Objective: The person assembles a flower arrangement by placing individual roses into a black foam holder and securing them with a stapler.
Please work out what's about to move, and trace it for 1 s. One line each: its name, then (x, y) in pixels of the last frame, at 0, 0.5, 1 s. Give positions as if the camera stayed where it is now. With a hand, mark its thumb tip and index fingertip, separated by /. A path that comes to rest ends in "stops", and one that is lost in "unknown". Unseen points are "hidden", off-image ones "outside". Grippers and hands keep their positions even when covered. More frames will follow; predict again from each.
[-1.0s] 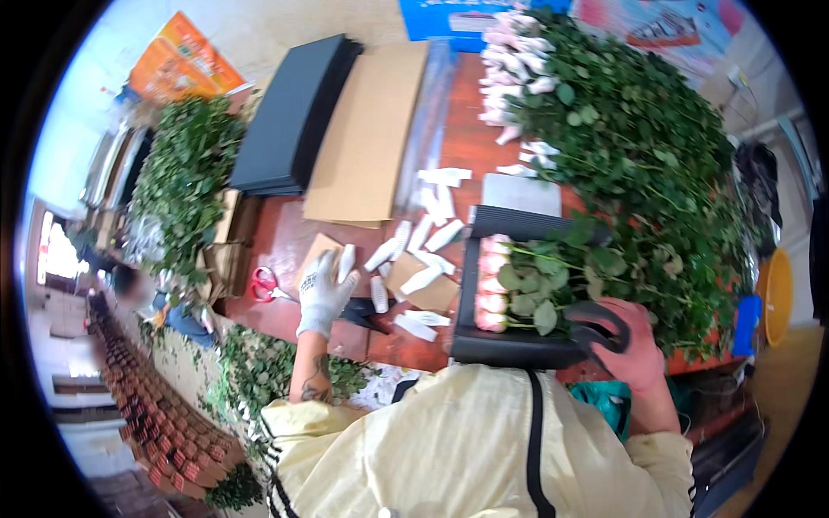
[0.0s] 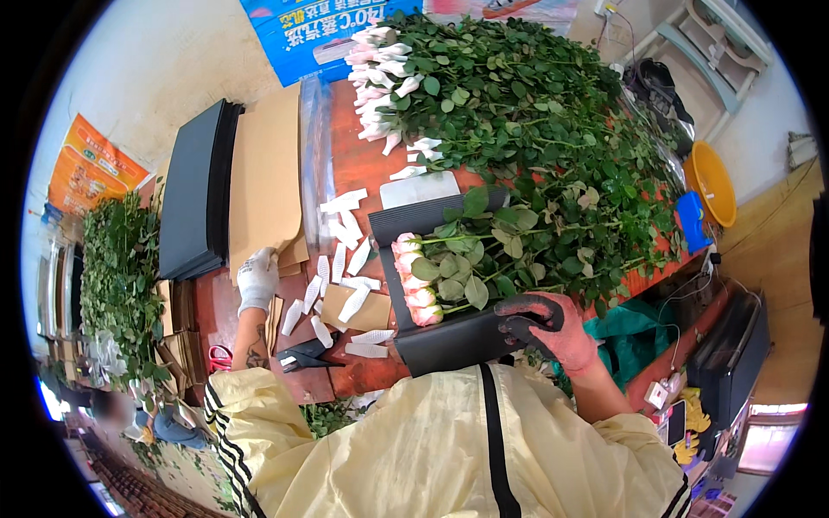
left hand: (276, 257)/(274, 251) (304, 273)/(288, 245) (392, 377)/(401, 377)
right hand: (524, 332)/(520, 296) (505, 333)/(491, 314) (526, 347)/(516, 307)

